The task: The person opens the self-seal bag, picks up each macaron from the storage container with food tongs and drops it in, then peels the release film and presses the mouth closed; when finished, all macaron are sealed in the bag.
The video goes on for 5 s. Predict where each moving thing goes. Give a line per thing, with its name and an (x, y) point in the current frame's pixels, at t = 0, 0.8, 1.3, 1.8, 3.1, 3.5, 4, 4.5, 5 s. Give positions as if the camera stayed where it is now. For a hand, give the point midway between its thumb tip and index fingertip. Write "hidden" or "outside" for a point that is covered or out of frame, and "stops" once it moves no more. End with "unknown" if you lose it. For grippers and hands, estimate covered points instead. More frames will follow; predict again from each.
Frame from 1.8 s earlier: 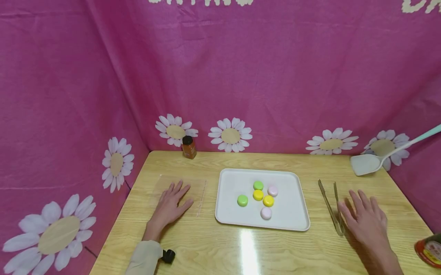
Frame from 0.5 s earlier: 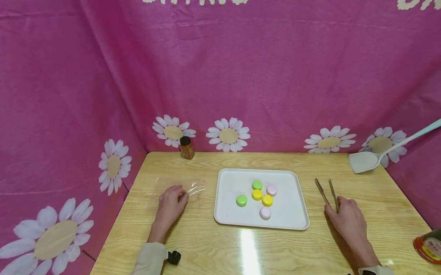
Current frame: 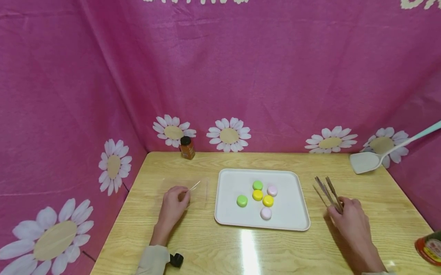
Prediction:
clear self-seal bag: (185, 192) (191, 193) (194, 193) (195, 193) (194, 193) (195, 192) (194, 192) (196, 193) (198, 195)
metal food tongs: (333, 199) (304, 201) (297, 201) (295, 205) (294, 197) (295, 196) (300, 191) (294, 184) (272, 184)
pink macaron: (272, 191) (272, 191) (272, 191) (272, 191) (272, 189) (274, 187) (278, 181) (272, 175) (249, 177)
left hand: (194, 189) (199, 189) (202, 188) (203, 188) (205, 189) (206, 185) (206, 188) (206, 190) (209, 194)
right hand: (331, 200) (303, 202) (298, 202) (297, 207) (294, 197) (296, 196) (301, 191) (296, 186) (275, 186)

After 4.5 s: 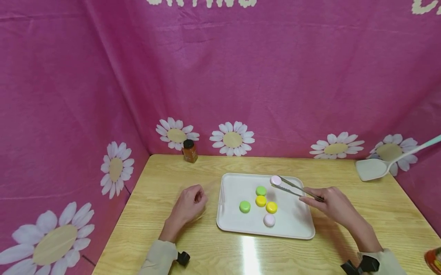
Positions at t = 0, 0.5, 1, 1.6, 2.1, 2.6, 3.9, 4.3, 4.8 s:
metal food tongs: (298, 191) (276, 191) (251, 197) (237, 198) (236, 196) (227, 198) (211, 193) (216, 194) (231, 199)
pink macaron: (276, 180) (252, 183) (228, 194) (215, 198) (215, 193) hidden hidden hidden hidden
right hand: (300, 192) (279, 192) (255, 197) (244, 201) (244, 199) (235, 200) (214, 195) (221, 196) (238, 199)

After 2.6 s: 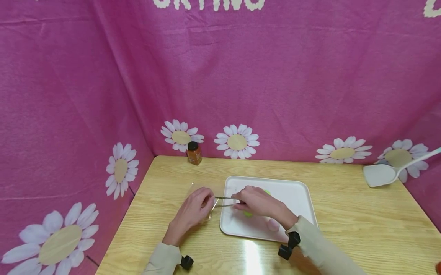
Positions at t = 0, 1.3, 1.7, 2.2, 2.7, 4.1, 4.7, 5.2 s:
metal food tongs: (231, 202) (214, 196) (220, 197) (235, 202) (256, 207) (297, 235) stops
right hand: (238, 204) (218, 198) (225, 199) (242, 203) (261, 207) (300, 233) stops

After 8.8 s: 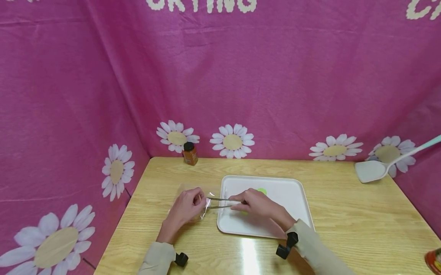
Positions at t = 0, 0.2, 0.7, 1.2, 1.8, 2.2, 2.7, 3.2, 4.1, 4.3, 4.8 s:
metal food tongs: (227, 203) (224, 203) (216, 202) (212, 201) (209, 199) (212, 200) (226, 199) (251, 197) (291, 213) (292, 216) (293, 217)
right hand: (232, 201) (227, 201) (221, 201) (215, 201) (208, 199) (216, 198) (233, 197) (256, 197) (294, 212) (295, 214) (297, 215)

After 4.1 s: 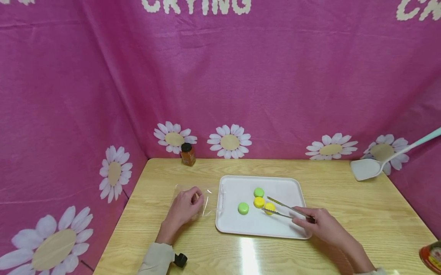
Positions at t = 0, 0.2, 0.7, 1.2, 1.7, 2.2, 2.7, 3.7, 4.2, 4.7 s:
metal food tongs: (288, 212) (290, 214) (291, 215) (292, 216) (292, 217) (294, 212) (286, 206) (241, 201) (225, 200) (216, 199)
yellow macaron: (269, 209) (269, 209) (269, 209) (270, 208) (270, 208) (272, 201) (264, 196) (218, 198) (205, 197) (196, 197)
right hand: (291, 210) (293, 213) (294, 214) (295, 216) (295, 216) (297, 210) (290, 205) (245, 200) (228, 199) (220, 197)

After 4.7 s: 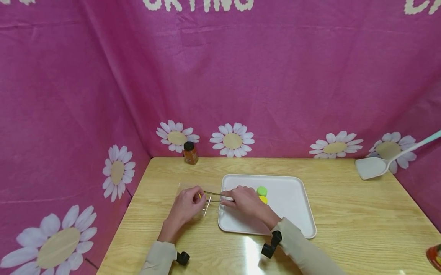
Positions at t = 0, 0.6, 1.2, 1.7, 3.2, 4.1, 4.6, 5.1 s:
metal food tongs: (219, 198) (219, 197) (230, 201) (251, 205) (284, 212) (285, 211) (284, 210) (282, 208)
right hand: (223, 196) (223, 196) (233, 198) (255, 205) (287, 210) (289, 210) (288, 208) (285, 207)

